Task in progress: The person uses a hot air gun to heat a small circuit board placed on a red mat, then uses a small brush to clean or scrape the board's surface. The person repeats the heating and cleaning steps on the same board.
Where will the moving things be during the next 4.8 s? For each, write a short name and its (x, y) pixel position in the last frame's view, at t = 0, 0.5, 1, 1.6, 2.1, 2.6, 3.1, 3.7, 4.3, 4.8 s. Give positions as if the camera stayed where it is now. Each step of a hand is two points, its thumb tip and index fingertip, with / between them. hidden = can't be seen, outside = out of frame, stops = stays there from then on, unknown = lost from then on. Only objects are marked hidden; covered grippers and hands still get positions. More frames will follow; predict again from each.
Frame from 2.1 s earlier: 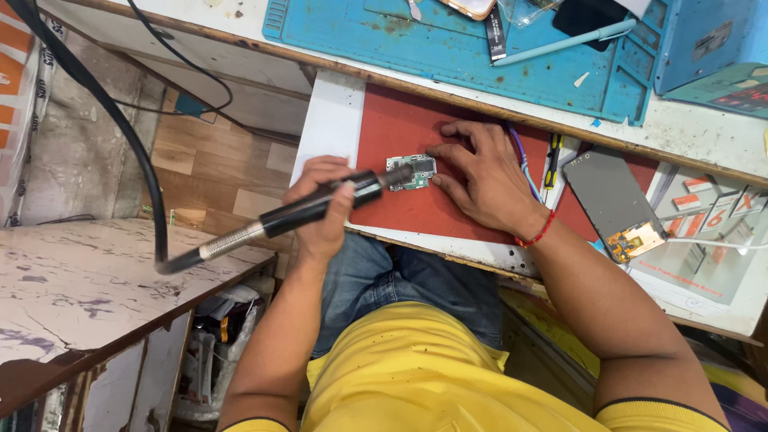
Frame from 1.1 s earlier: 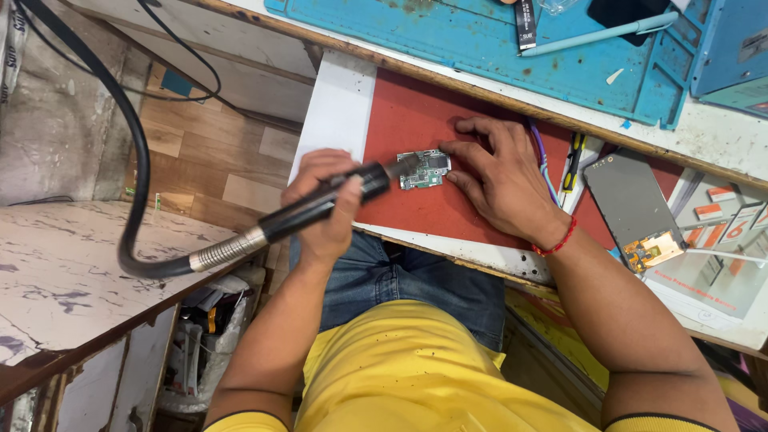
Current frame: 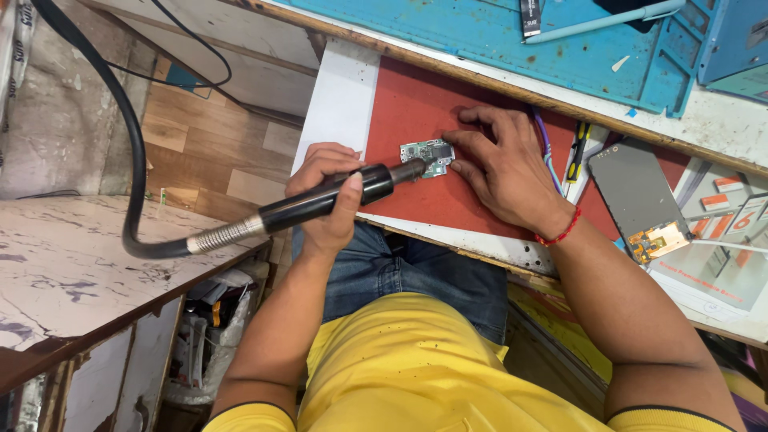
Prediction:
left hand: (362, 173)/(359, 167) (353, 182)/(347, 167) (362, 193)/(353, 175) (342, 169)/(334, 154) (348, 183)/(339, 167) (361, 186)/(350, 163) (370, 186)/(359, 163) (361, 169)/(345, 151) (376, 194)/(365, 173) (387, 197)/(376, 174)

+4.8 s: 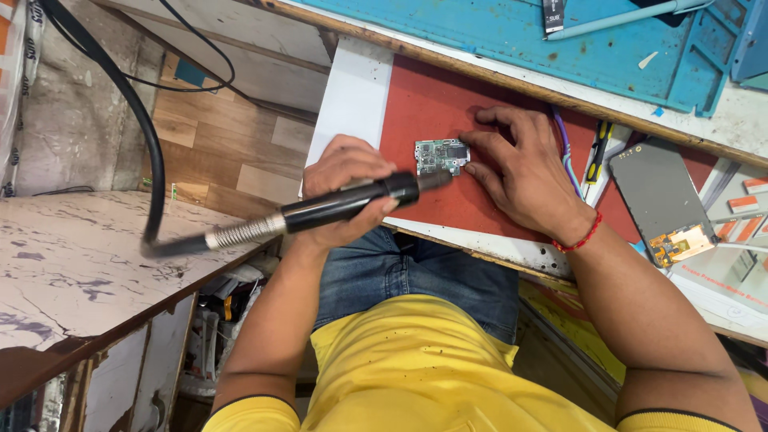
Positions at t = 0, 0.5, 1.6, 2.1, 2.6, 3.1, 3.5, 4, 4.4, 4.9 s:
black hot air gun: (336, 206) (320, 201) (327, 209) (323, 211) (314, 203) (305, 197) (325, 206) (315, 196) (326, 203) (318, 192)
left hand: (398, 199)/(386, 175) (376, 182)/(364, 163) (386, 199)/(377, 178) (378, 191)/(367, 178) (364, 177)/(353, 169) (356, 165)/(342, 150) (384, 187)/(370, 165) (371, 166)/(355, 149) (384, 179)/(366, 165) (367, 163)/(353, 148)

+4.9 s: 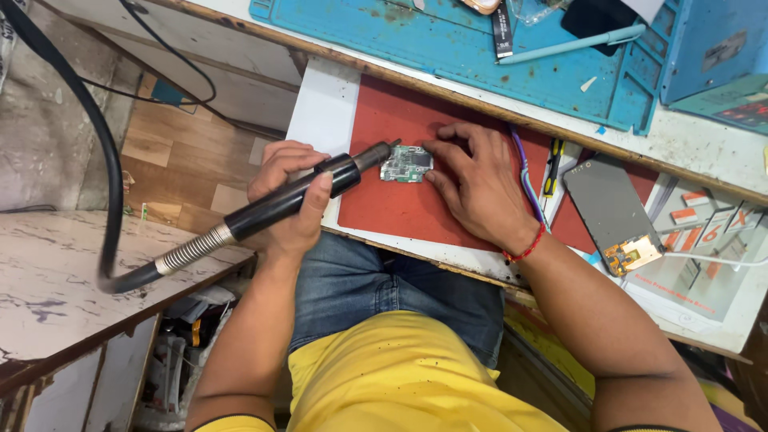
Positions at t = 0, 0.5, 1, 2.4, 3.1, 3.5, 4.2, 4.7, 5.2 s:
black hot air gun: (281, 203) (281, 213) (274, 210) (270, 219) (261, 212) (272, 221) (266, 220) (266, 210) (277, 208)
left hand: (329, 174)/(316, 160) (335, 195)/(322, 181) (323, 174)/(311, 163) (321, 186)/(313, 179) (299, 178)/(297, 170) (320, 188)/(313, 179) (312, 188)/(307, 181) (307, 178)/(303, 170) (329, 179)/(318, 165)

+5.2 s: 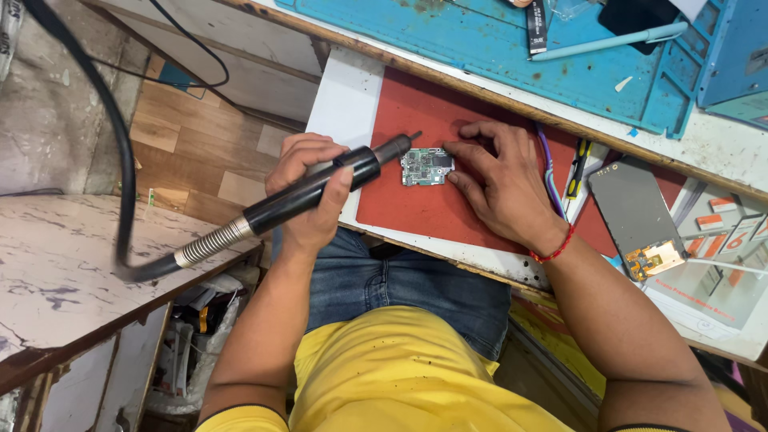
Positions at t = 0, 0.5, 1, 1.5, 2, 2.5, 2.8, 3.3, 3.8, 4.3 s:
black hot air gun: (298, 197) (300, 204) (307, 210) (310, 209) (308, 204) (303, 197) (306, 202) (309, 204) (314, 212) (315, 215)
left hand: (352, 169)/(340, 155) (356, 182)/(342, 167) (367, 193)/(357, 176) (368, 194)/(359, 178) (367, 187)/(357, 173) (356, 173)/(345, 160) (363, 183)/(353, 171) (369, 189)/(358, 170) (375, 199)/(364, 178) (376, 201)/(365, 180)

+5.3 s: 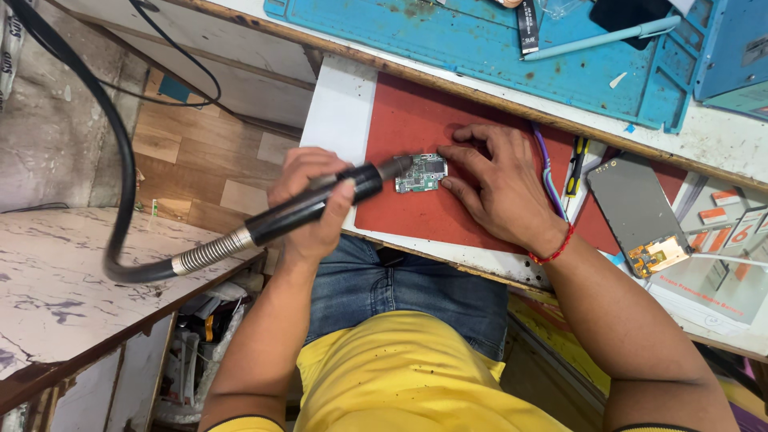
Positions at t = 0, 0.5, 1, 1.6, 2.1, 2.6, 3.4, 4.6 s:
left hand: (353, 182)/(341, 170) (348, 176)/(339, 161) (350, 175)/(339, 159) (368, 195)/(356, 178) (363, 197)/(355, 183) (365, 193)/(354, 181) (352, 185)/(342, 175) (360, 192)/(350, 176)

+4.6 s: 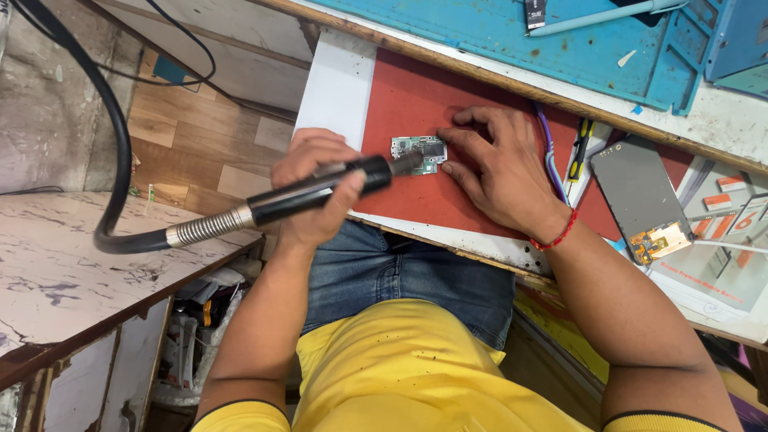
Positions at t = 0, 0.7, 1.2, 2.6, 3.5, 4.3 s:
black hot air gun: (305, 194) (297, 200) (296, 194) (281, 195) (278, 193) (306, 205)
left hand: (361, 176)/(351, 160) (355, 179)/(347, 167) (351, 169)/(341, 159) (332, 166)/(327, 157) (325, 163)/(322, 159) (366, 192)/(356, 175)

